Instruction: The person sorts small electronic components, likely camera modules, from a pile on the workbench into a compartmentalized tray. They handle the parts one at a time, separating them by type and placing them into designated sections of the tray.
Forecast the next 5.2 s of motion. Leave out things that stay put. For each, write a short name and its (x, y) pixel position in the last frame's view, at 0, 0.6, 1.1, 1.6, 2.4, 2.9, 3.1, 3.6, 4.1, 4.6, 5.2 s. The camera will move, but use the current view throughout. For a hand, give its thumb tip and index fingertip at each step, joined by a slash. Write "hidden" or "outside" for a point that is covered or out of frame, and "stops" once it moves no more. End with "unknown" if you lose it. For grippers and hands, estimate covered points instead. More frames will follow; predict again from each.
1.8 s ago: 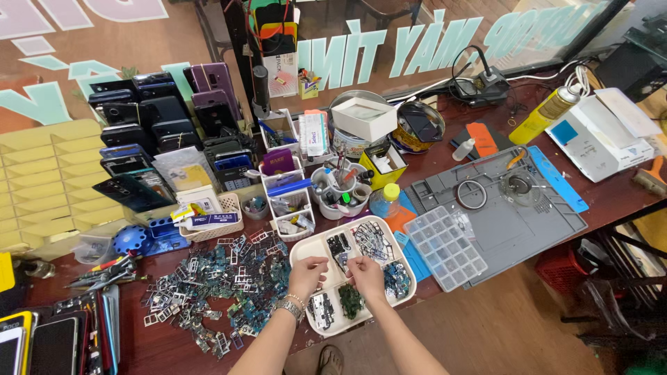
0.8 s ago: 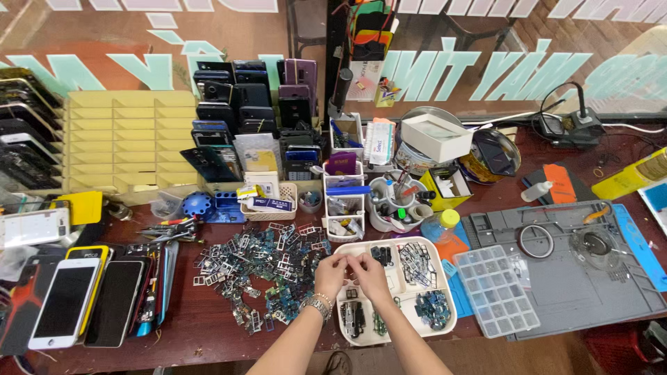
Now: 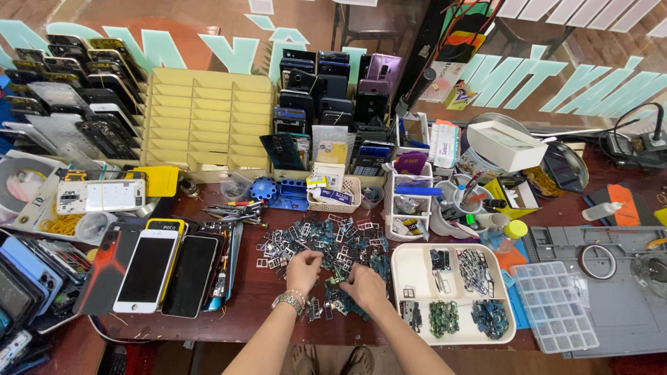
green circuit board: (339, 277) (340, 276) (337, 270) (389, 282) (433, 305) hidden hidden hidden hidden hidden hidden
left hand: (320, 259)/(322, 256) (326, 282)/(323, 277) (327, 270)/(327, 268) (382, 282)/(382, 279) (416, 306)/(414, 300) (422, 287)/(420, 284) (397, 274)/(394, 265) (330, 255)/(325, 248) (310, 244)/(311, 237) (313, 239)/(310, 240) (309, 238)/(308, 238)
right hand: (341, 286)/(354, 281) (345, 284)/(350, 279) (342, 278)/(350, 269) (397, 286)/(400, 285) (448, 316)/(455, 304) (434, 285)/(438, 282) (413, 276)/(416, 272) (364, 261)/(366, 257) (330, 247)/(329, 239) (332, 246)/(339, 239) (327, 239)/(339, 231)

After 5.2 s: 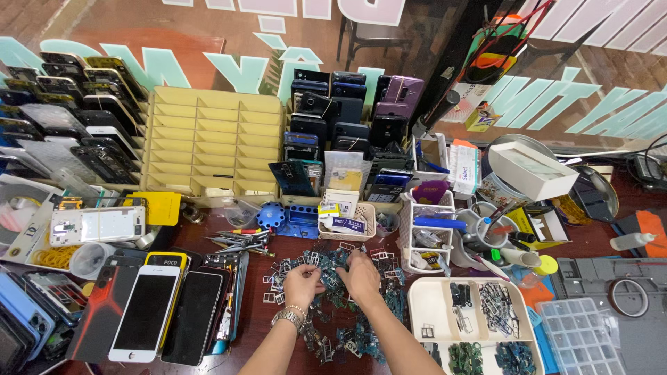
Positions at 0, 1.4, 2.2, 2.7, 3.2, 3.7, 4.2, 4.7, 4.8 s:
blue circuit board: (332, 273) (463, 331) (499, 345) hidden hidden hidden hidden hidden hidden
left hand: (320, 271)/(319, 269) (455, 330)/(456, 323) (482, 346)/(482, 337) (459, 318)/(457, 313) (378, 292)/(375, 287) (339, 277)/(338, 273) (348, 265)/(347, 247) (349, 261)/(348, 247) (344, 261)/(347, 251)
right hand: (339, 272)/(352, 262) (475, 337)/(469, 333) (514, 353)/(519, 343) (474, 319)/(474, 315) (406, 304)/(408, 299) (367, 280)/(370, 273) (366, 260)/(369, 246) (368, 260)/(365, 245) (370, 262)/(366, 251)

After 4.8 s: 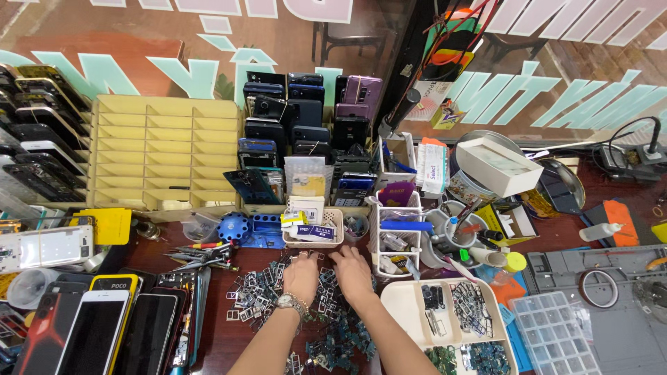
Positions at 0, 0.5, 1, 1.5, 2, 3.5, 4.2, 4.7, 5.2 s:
light blue SIM tray: hidden hidden (327, 271) (363, 279) (435, 299) hidden hidden hidden hidden
left hand: (311, 267)/(314, 257) (312, 264)/(314, 261) (312, 266)/(314, 262) (357, 279)/(358, 276) (430, 296)/(429, 293) (329, 289)/(329, 280) (333, 290)/(336, 287) (344, 315)/(338, 309) (354, 307)/(351, 306)
right hand: (336, 268)/(332, 256) (331, 277)/(332, 266) (331, 275)/(337, 273) (365, 283)/(364, 282) (440, 302)/(440, 303) (358, 292)/(356, 276) (358, 290)/(362, 282) (378, 304)/(376, 296) (372, 300)/(370, 296)

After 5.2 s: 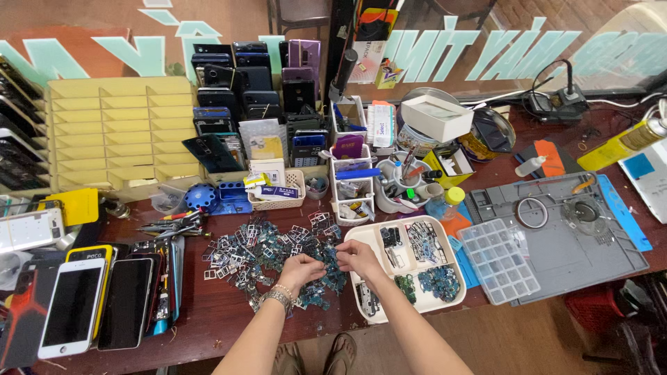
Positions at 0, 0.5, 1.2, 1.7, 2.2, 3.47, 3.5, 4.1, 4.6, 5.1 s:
blue circuit board: (330, 255) (377, 258) (439, 280) hidden hidden hidden hidden hidden hidden hidden
silver SIM tray: hidden hidden hidden hidden hidden (239, 259) (238, 259) (244, 252) (290, 244) hidden
left hand: (323, 262)/(320, 263) (371, 258)/(371, 259) (421, 286)/(422, 289) (420, 265)/(416, 262) (362, 249)/(363, 247) (234, 267)/(230, 261) (234, 267)/(231, 262) (233, 250)/(233, 248) (285, 242)/(286, 244) (352, 256)/(354, 253)
right hand: (338, 253)/(336, 251) (386, 263)/(384, 260) (450, 285)/(453, 279) (430, 263)/(431, 261) (377, 250)/(376, 247) (244, 267)/(247, 253) (242, 267)/(245, 253) (251, 253)/(256, 251) (301, 243)/(302, 241) (369, 258)/(369, 256)

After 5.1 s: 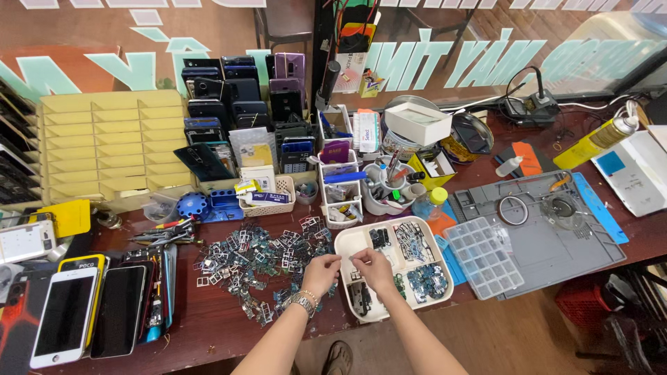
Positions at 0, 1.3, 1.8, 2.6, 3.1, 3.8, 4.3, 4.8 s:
small black camera module: hidden hidden (246, 256) (279, 250) (346, 251) (378, 236) hidden hidden
left hand: (339, 262)/(341, 259) (239, 264)/(237, 265) (241, 263)/(237, 263) (274, 255)/(278, 255) (338, 253)/(340, 253) (358, 253)/(360, 243) (350, 243)/(353, 238) (299, 255)/(299, 253)
right hand: (355, 263)/(356, 261) (271, 261)/(271, 255) (250, 259)/(253, 248) (283, 259)/(281, 246) (349, 258)/(348, 247) (380, 244)/(376, 229) (364, 237)/(364, 232) (316, 255)/(317, 252)

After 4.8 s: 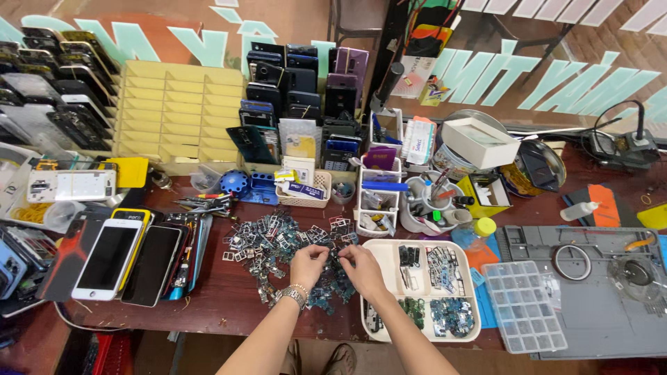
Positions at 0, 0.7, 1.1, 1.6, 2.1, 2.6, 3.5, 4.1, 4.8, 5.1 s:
dark gray phone part: hidden hidden hidden (289, 267) (300, 268) (370, 278) (373, 303) hidden hidden hidden
left hand: (325, 254)/(326, 253) (270, 247)/(268, 247) (265, 250)/(265, 251) (273, 281)/(259, 272) (295, 264)/(293, 258) (356, 274)/(359, 273) (364, 295)/(367, 297) (343, 264)/(348, 267) (280, 259)/(278, 256) (286, 260)/(281, 254)
right hand: (342, 260)/(343, 256) (297, 272)/(299, 263) (285, 276)/(290, 266) (295, 272)/(302, 263) (304, 269)/(306, 268) (371, 284)/(373, 285) (381, 311)/(384, 306) (350, 272)/(353, 270) (300, 275)/(303, 267) (300, 274)/(302, 265)

